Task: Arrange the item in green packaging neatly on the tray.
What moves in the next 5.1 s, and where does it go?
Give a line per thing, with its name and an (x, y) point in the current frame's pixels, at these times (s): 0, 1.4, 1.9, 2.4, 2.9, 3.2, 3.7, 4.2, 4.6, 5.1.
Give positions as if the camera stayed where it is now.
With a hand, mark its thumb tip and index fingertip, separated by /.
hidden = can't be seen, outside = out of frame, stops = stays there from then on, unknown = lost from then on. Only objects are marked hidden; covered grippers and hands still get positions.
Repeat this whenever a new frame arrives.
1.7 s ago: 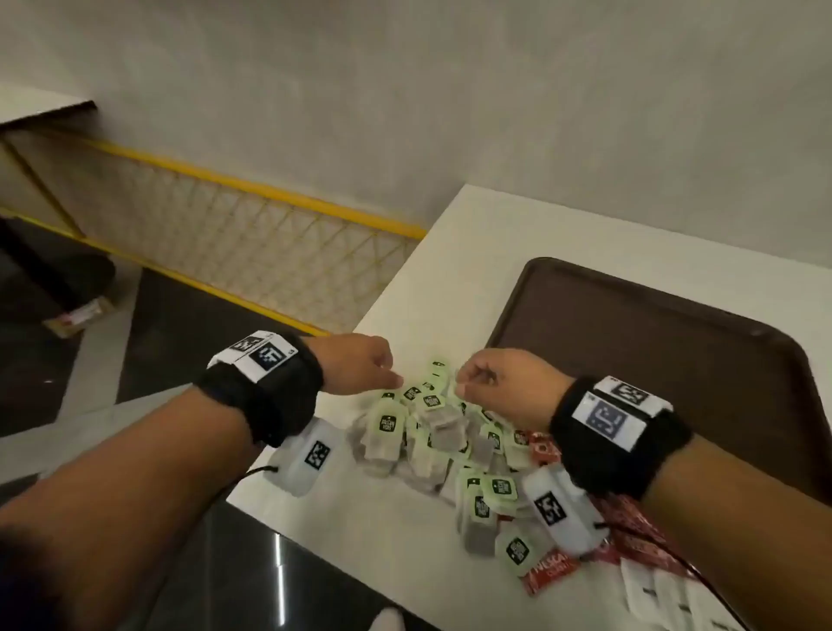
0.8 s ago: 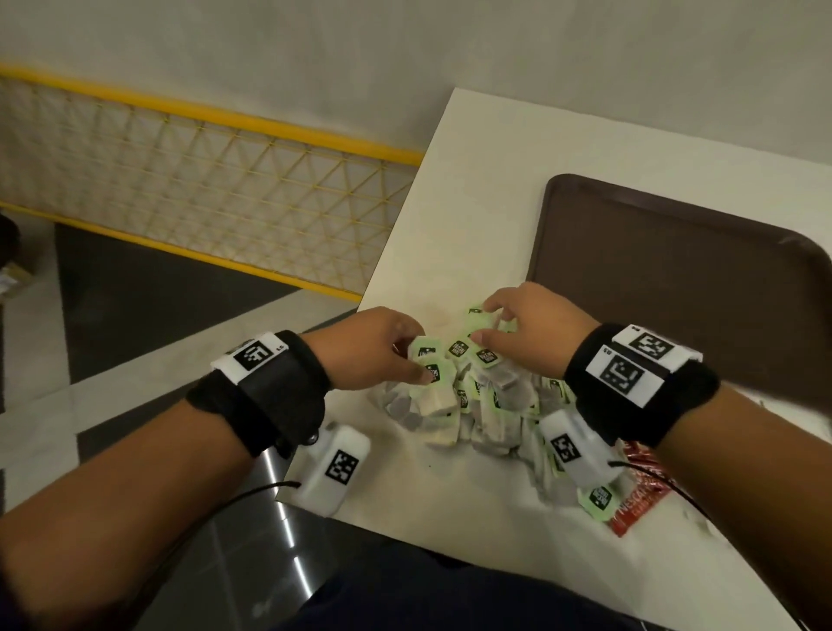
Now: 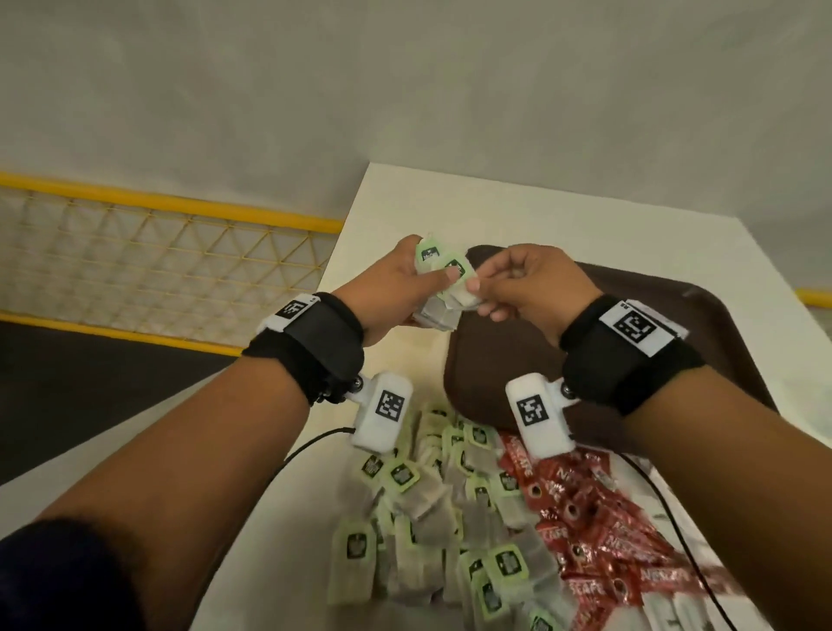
bunch of green-tagged tea bags: (439, 280) (448, 247) (439, 241) (446, 236) (447, 251) (442, 253) (448, 245) (438, 254) (439, 247) (439, 260)
green-tagged tea bag: hidden hidden hidden (473, 248) (482, 264) (479, 268) hidden hidden hidden hidden
green-tagged tea bag: hidden hidden hidden hidden hidden hidden (473, 261) (476, 278) hidden hidden
green-tagged tea bag: hidden hidden hidden hidden hidden hidden hidden hidden (464, 264) (475, 284)
left hand: (456, 269)/(446, 254) (471, 243)/(453, 229) (461, 237)/(443, 229) (480, 230)/(457, 230) (455, 259)/(450, 241) (453, 261)/(446, 242) (471, 256)/(470, 244) (444, 252)/(446, 254) (462, 258)/(457, 257) (441, 261)/(444, 264)
right hand: (470, 285)/(480, 282) (476, 251)/(484, 254) (478, 262)/(487, 269) (474, 252)/(479, 253) (488, 269)/(491, 267) (484, 271)/(489, 271) (477, 258)/(481, 260) (479, 271)/(489, 278) (471, 266)/(473, 262) (483, 287)/(487, 283)

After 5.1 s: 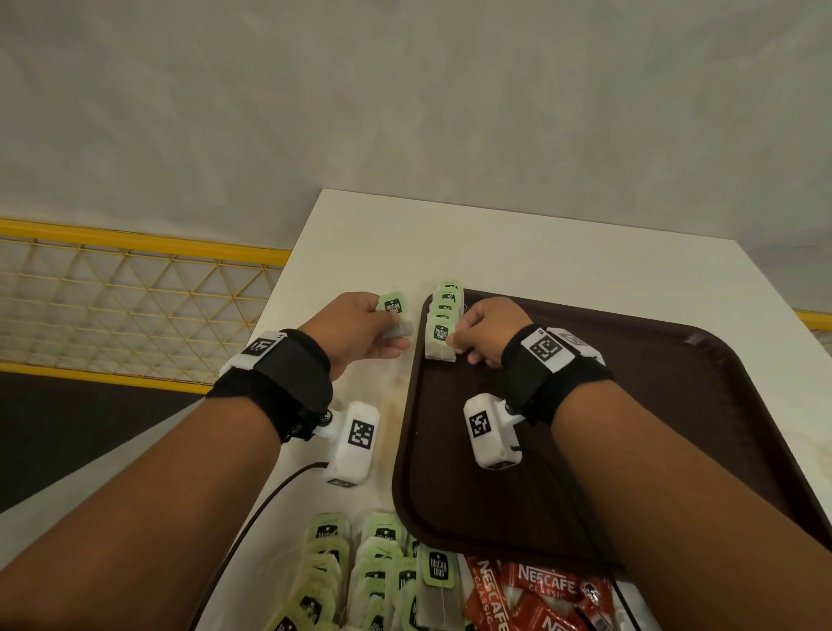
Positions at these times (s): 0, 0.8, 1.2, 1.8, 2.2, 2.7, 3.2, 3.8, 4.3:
bunch of green-tagged tea bags: hidden hidden hidden hidden (318, 588) (323, 475) (423, 378) (399, 343) (391, 352)
green-tagged tea bag: hidden (440, 346) (440, 350) (430, 388) (430, 388) (430, 388) hidden hidden hidden
left hand: (397, 316)/(401, 318) (414, 345)/(407, 334) (411, 341)/(408, 337) (302, 598)/(334, 525) outside/(317, 584) (339, 480)/(339, 468) (423, 385)/(436, 361) (410, 358)/(414, 340) (388, 361)/(391, 344)
right hand: (450, 342)/(455, 338) (440, 345)/(455, 344) (440, 343)/(458, 347) (352, 593)/(359, 572) (340, 586)/(352, 565) (339, 507)/(362, 486) (437, 395)/(453, 383) (446, 357)/(447, 353) (454, 354)/(453, 350)

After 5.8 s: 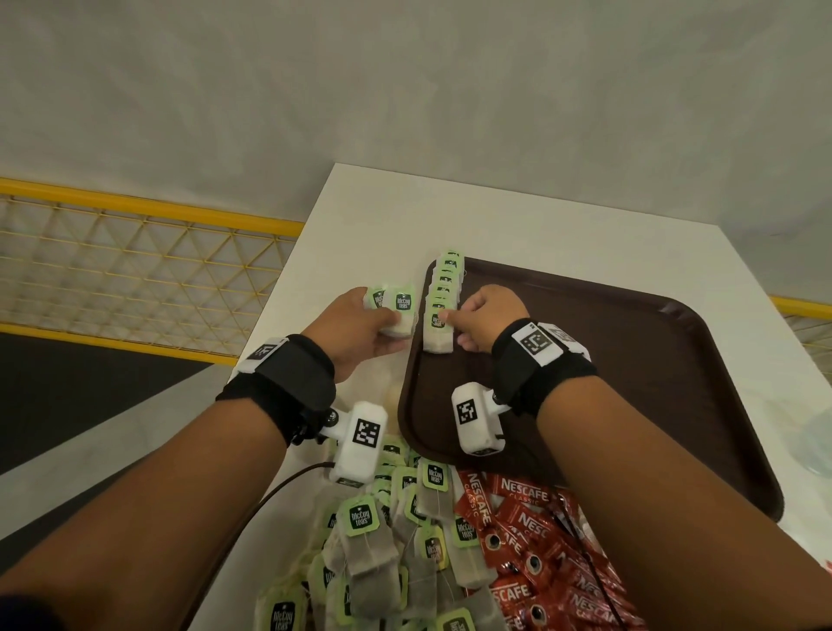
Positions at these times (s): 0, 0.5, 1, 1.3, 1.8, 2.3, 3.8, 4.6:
bunch of green-tagged tea bags: (393, 308) (394, 303) (385, 310) (391, 314) (386, 320) (413, 333) hidden hidden
green-tagged tea bag: hidden (430, 319) (438, 333) (437, 337) hidden hidden hidden hidden
left hand: (400, 316)/(404, 302) (414, 314)/(418, 299) (394, 320)/(394, 308) (396, 327)/(404, 312) (384, 316)/(390, 313) (411, 330)/(398, 324) (356, 461)/(343, 425) (398, 367)/(410, 379)
right hand: (439, 314)/(459, 323) (431, 325)/(438, 321) (438, 339)/(451, 338) (441, 319)/(455, 328) (435, 345)/(446, 344) (428, 325)/(435, 330) (380, 505)/(393, 452) (416, 409)/(419, 372)

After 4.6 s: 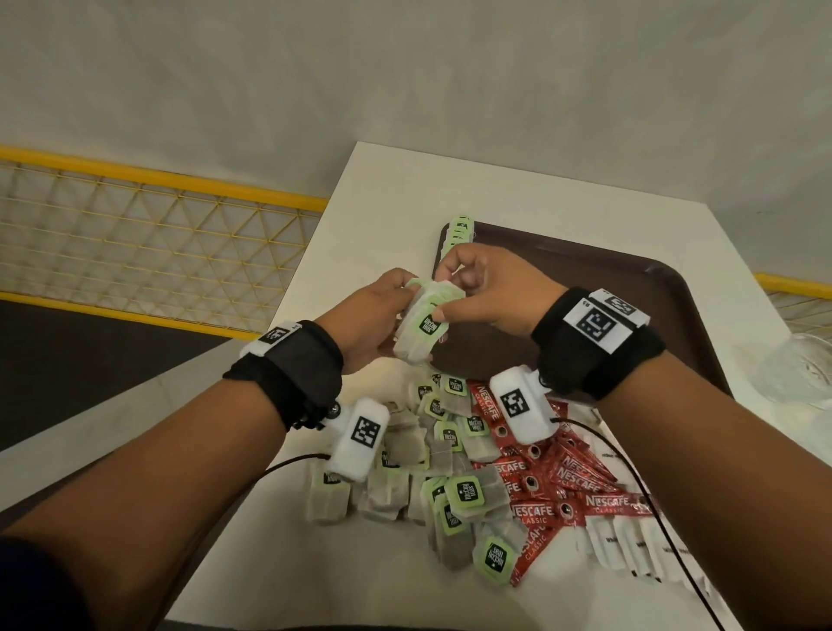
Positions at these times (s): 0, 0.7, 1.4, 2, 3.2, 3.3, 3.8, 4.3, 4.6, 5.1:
bunch of green-tagged tea bags: (422, 319) (427, 274) (402, 283) (416, 280) (400, 292) (403, 292) (392, 293) (399, 297) stops
left hand: (422, 287)/(431, 297) (436, 274)/(421, 261) (408, 280)/(400, 274) (437, 287)/(429, 277) (410, 297)/(396, 291) (415, 298)/(409, 293) (399, 298)/(391, 291) (406, 305)/(394, 299) stops
right hand: (436, 317)/(440, 289) (438, 284)/(446, 282) (451, 308)/(457, 302) (432, 300)/(441, 298) (452, 297)/(462, 313) (437, 284)/(443, 305) (447, 321)/(455, 321) (444, 314)/(457, 318) (449, 311)/(457, 312) (444, 307)/(454, 302)

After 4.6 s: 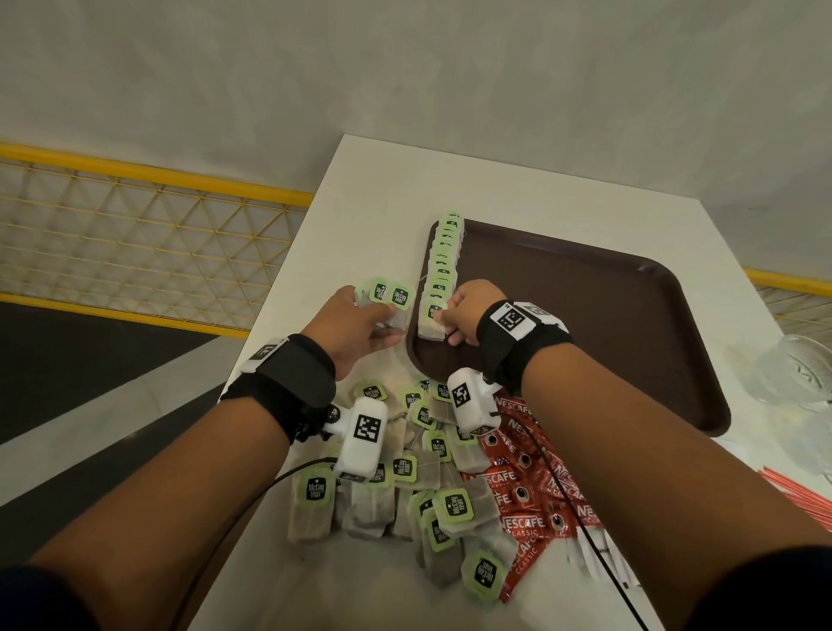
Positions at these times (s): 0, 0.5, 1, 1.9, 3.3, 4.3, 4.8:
green-tagged tea bag: hidden hidden (418, 301) (434, 338) hidden hidden hidden
green-tagged tea bag: hidden hidden hidden hidden (431, 325) (440, 346) (440, 346)
left hand: (396, 309)/(385, 300) (395, 307)/(386, 299) (405, 306)/(403, 299) (412, 316)/(405, 304) (426, 330)/(416, 320) (358, 393)/(347, 389) (323, 506)/(321, 449)
right hand: (438, 314)/(446, 315) (433, 310)/(443, 304) (422, 303)/(429, 302) (420, 303)/(426, 309) (443, 331)/(444, 328) (419, 405)/(434, 401) (353, 491)/(348, 430)

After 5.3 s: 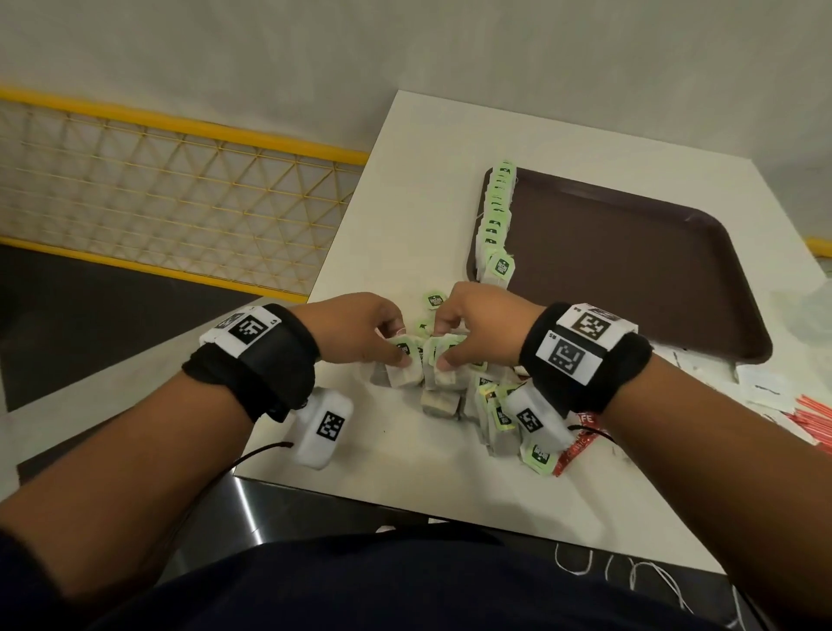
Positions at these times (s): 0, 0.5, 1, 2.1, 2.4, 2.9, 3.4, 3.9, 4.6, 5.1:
bunch of green-tagged tea bags: (406, 360) (436, 285) (480, 218) (495, 133) (481, 146) (493, 153) (491, 146) (492, 159) stops
green-tagged tea bag: (446, 358) (480, 292) (542, 223) (539, 148) (525, 176) (525, 177) hidden hidden hidden hidden
left hand: (410, 360)/(395, 347) (445, 285)/(442, 273) (489, 211)/(481, 201) (506, 132)/(500, 125) (489, 145)/(480, 139) (497, 159)/(495, 149) (503, 152)/(501, 145) (497, 159)/(495, 153) (499, 161)/(502, 156) (499, 164)/(503, 160)
right hand: (434, 364)/(437, 337) (465, 294)/(475, 289) (529, 220)/(530, 215) (545, 150)/(554, 147) (529, 178)/(537, 177) (530, 151)/(538, 171) (536, 178)/(538, 182) (529, 175)/(539, 184) (530, 178)/(537, 184) (528, 169)/(540, 183)

